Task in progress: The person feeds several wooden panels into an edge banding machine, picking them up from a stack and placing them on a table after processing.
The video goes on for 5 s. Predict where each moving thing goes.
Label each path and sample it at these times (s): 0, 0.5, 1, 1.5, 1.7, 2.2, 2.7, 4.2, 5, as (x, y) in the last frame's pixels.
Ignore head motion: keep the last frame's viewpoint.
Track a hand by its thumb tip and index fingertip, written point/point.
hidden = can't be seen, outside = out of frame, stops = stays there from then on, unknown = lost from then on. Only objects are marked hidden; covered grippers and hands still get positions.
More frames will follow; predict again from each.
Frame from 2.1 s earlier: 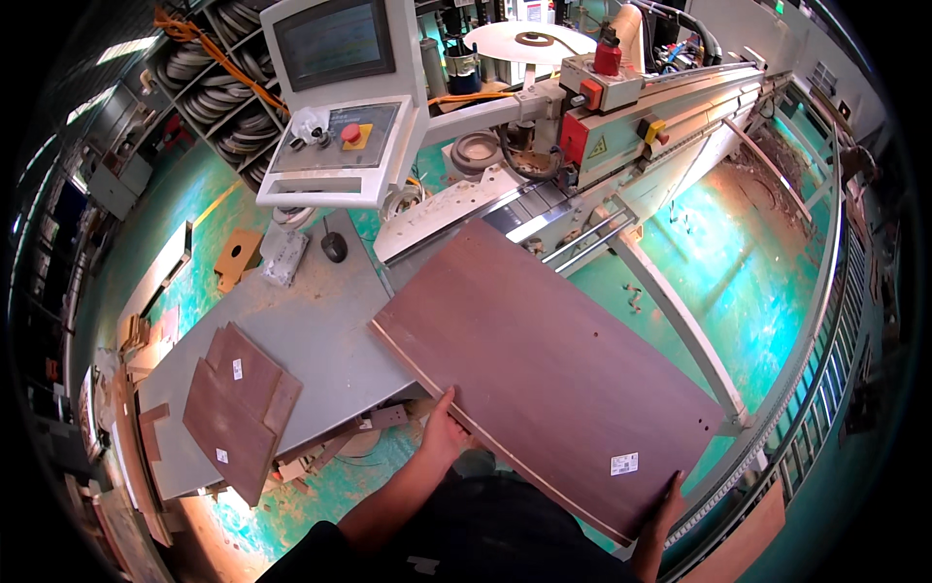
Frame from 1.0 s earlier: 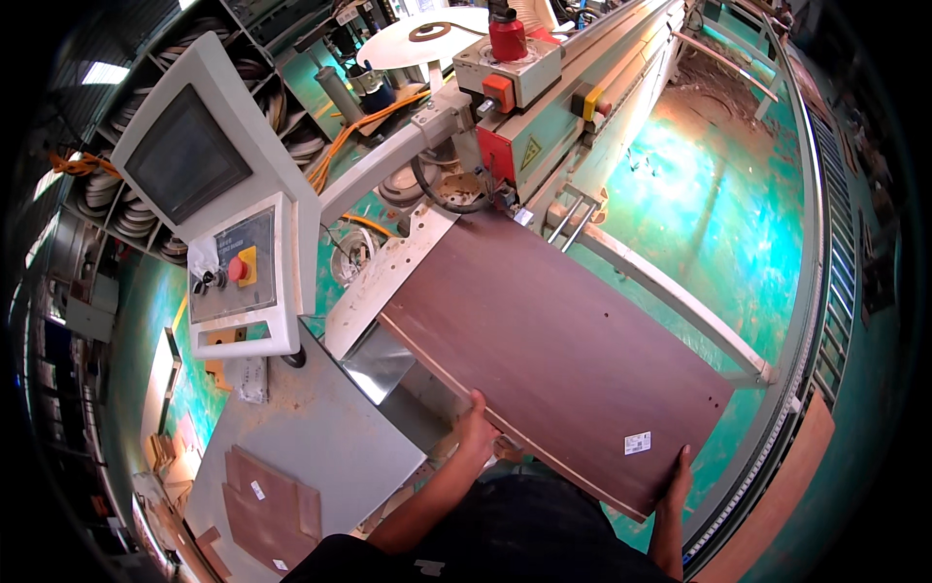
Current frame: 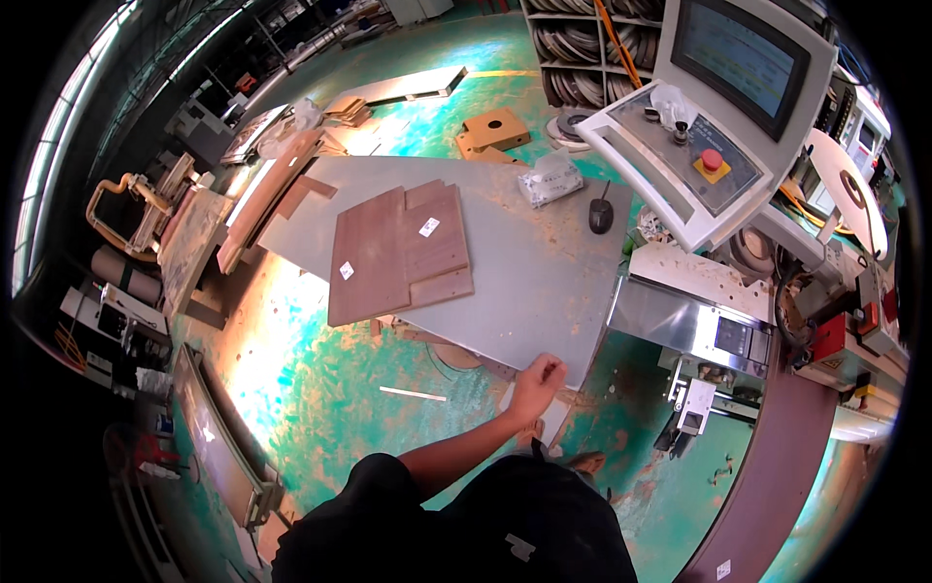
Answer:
medium rectangular brown panel: (368, 257) (368, 257) (366, 263) (368, 297) (363, 315) (372, 320) (610, 410) (806, 404) (798, 367)
left hand: (560, 371)/(559, 372) (333, 318)/(340, 326) (349, 324)/(348, 330) (397, 359)/(407, 356) (381, 355)/(391, 350) (400, 379)/(404, 358) (577, 414)/(589, 400) (740, 404)/(727, 422) (450, 251)/(419, 260)
right hand: outside (705, 491)/(720, 488) (690, 510)/(700, 504) (634, 473)/(637, 468) (575, 434)/(575, 430) (531, 381)/(536, 373) (647, 485)/(642, 469) (755, 492)/(744, 480) (716, 482)/(706, 467)

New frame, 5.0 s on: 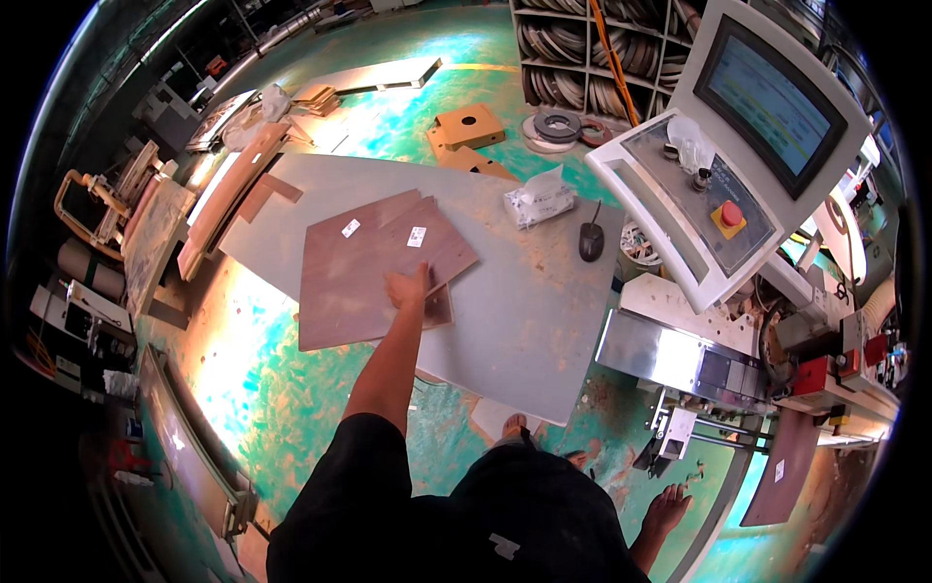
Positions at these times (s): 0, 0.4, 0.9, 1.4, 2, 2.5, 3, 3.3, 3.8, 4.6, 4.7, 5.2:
small brown panel: (427, 248) (430, 244) (437, 253) (467, 342) (493, 349) (682, 402) (759, 386) (800, 384) (824, 398) (785, 446) stops
square brown panel with notched corner: (361, 277) (361, 277) (361, 277) (361, 277) (361, 277) (361, 277) (361, 277) (361, 277) (361, 277) (361, 277) (374, 271) (391, 281)
left hand: (428, 267)/(393, 275) (430, 250)/(395, 240) (436, 248)/(402, 226) (453, 355)/(417, 330) (456, 345)/(468, 348) (624, 377)/(620, 401) (667, 394)/(646, 409) (696, 404)/(670, 421) (737, 419)/(714, 436) (365, 339)/(355, 343) (315, 343)/(312, 353) (344, 374)/(348, 373)
right hand: (688, 496)/(679, 482) (665, 509)/(658, 500) (654, 503)/(646, 499) (540, 393)/(550, 380) (573, 376)/(577, 367) (671, 447)/(666, 434) (695, 426)/(686, 417) (721, 433)/(710, 426) (754, 443)/(745, 440) (701, 440)/(693, 434) (695, 432)/(684, 425) (646, 418)/(636, 414)

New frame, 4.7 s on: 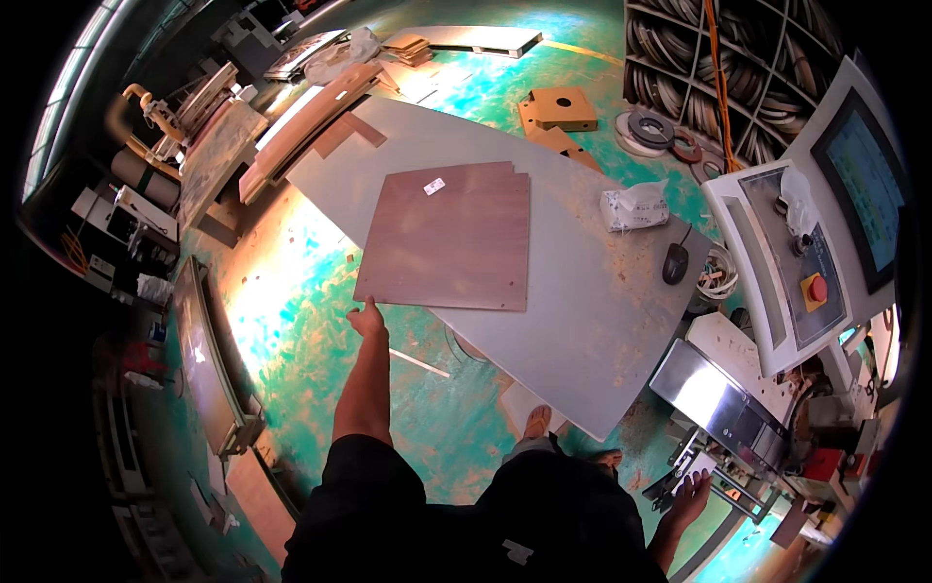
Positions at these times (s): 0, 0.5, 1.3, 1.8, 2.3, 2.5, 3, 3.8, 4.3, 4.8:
square brown panel with notched corner: (451, 238) (469, 252) (511, 343) (583, 422) (656, 448) (667, 455) (696, 486) (740, 532) (750, 553) hidden
left hand: (375, 297)/(368, 305) (397, 334)/(401, 334) (449, 444)/(438, 449) (470, 414)/(473, 420) (555, 432)/(557, 434) (566, 440)/(564, 442) (618, 479)/(608, 480) (676, 515)/(657, 523) (504, 445)/(499, 456) (378, 409)/(388, 417)
right hand: (711, 483)/(703, 472) (676, 457)/(668, 449) (524, 428)/(522, 426) (627, 498)/(615, 510) (682, 522)/(671, 515) (689, 526)/(676, 526) (716, 542)/(705, 541) outside (569, 510)/(571, 507) (449, 383)/(455, 382)

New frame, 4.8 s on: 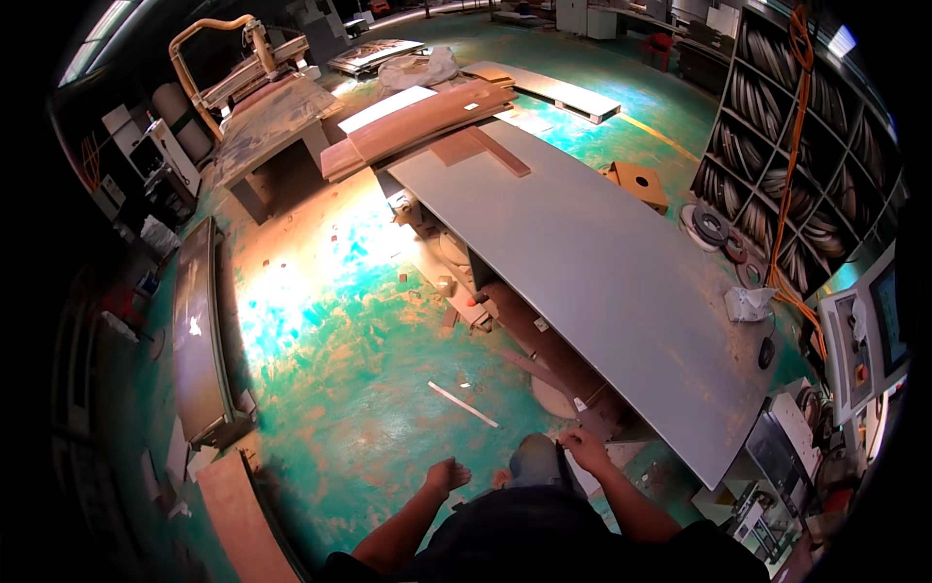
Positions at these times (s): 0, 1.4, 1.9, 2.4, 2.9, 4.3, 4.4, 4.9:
long brown panel with round hole: (430, 120) (430, 120) (427, 143) (436, 148) (442, 167) (589, 366) (604, 366) (647, 312)
long narrow brown panel: hidden (346, 163) (345, 180) (365, 195) (373, 236) (428, 450) (452, 456) (682, 298)
pair of long brown panels: hidden (365, 204) (368, 225) (399, 224) (418, 265) (401, 412) (428, 412) (639, 257)
left hand: (454, 456)/(463, 466) (335, 145)/(332, 154) (344, 150)/(343, 173) (351, 172)/(356, 194) (346, 204)/(359, 230) (533, 310)/(539, 332) (549, 302)/(553, 329) (536, 307)/(529, 312)
right hand: (566, 439)/(566, 438) (411, 217)/(403, 224) (396, 184)/(393, 203) (409, 174)/(416, 192) (426, 206)/(430, 226) (523, 476)/(516, 478) (559, 470)/(551, 471) (635, 420)/(621, 438)

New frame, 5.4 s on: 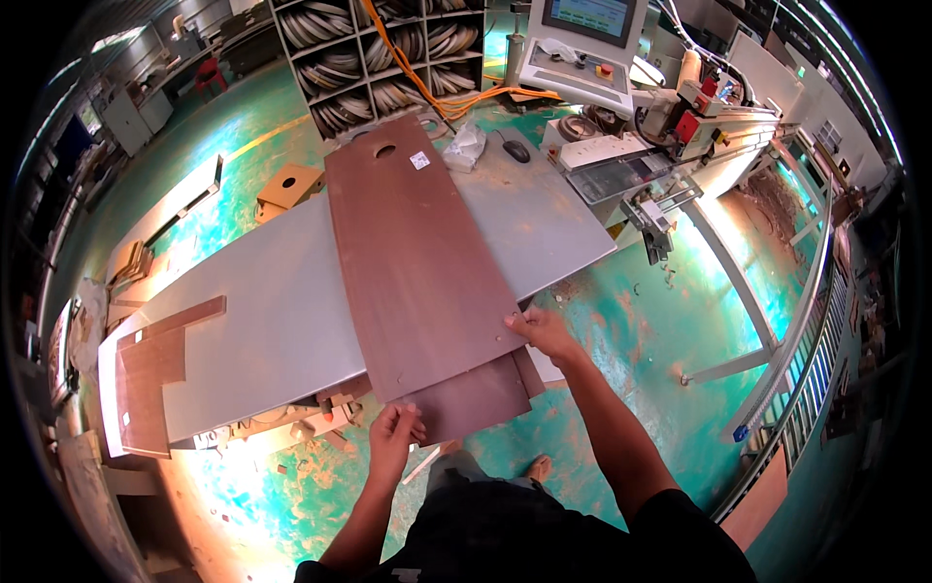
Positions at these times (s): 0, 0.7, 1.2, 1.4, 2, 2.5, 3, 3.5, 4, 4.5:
long brown panel with round hole: (415, 255) (450, 397) (437, 388) (431, 376) (589, 295) (709, 262) (719, 227) (713, 180) (722, 154) (738, 161)
left hand: (408, 407)/(416, 416) (427, 525)/(433, 518) (318, 511)/(335, 516) (307, 510)/(326, 515) (337, 356)/(336, 378) (585, 189)/(558, 192) (622, 205)/(608, 181) (620, 215)/(614, 190) (644, 205)/(638, 183) (669, 194)/(664, 172)
right hand: (508, 322)/(514, 329) (540, 509)/(549, 503) (527, 261)/(533, 244) (505, 250)/(516, 251) (673, 310)/(663, 330) (739, 384)/(720, 389) (726, 388)/(708, 391) (729, 360)/(714, 366) (747, 344)/(732, 350) (763, 317)/(749, 327)

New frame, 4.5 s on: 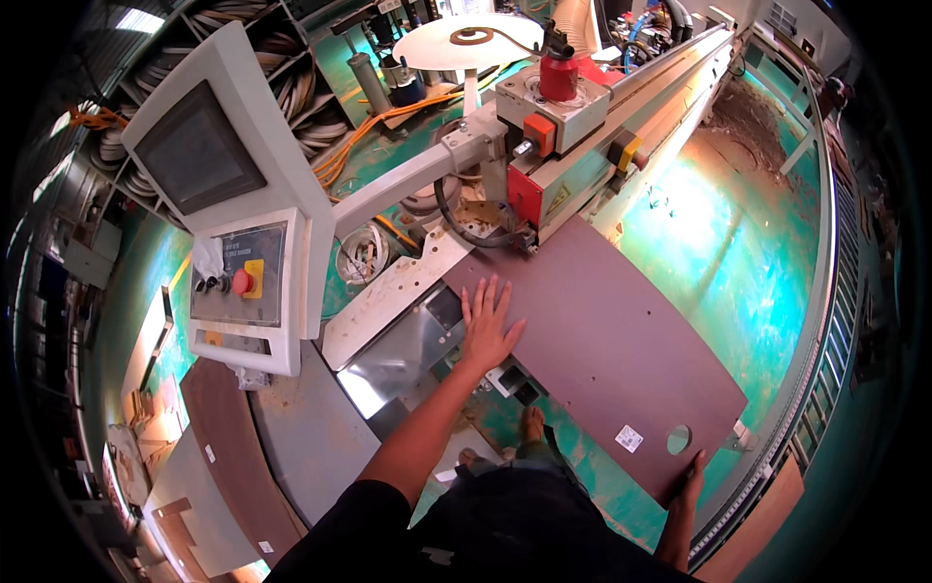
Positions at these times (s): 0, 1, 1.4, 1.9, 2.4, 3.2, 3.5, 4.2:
long brown panel with round hole: (604, 350) outside stops
long narrow brown panel: (237, 459) (237, 459) (237, 459) (266, 497) (275, 493) (361, 512) (390, 513) (490, 468)
left hand: (523, 322)/(509, 285) outside outside (305, 580)/(286, 581) (372, 571)/(345, 577) (333, 582)/(347, 554) (361, 552)/(364, 537) (489, 540)/(487, 519)
right hand: (706, 454)/(692, 449) (643, 367)/(654, 351) (543, 471)/(546, 454) (509, 496)/(508, 479) (383, 531)/(383, 510) (541, 571)/(523, 573) (562, 554)/(553, 554) (682, 513)/(667, 511)

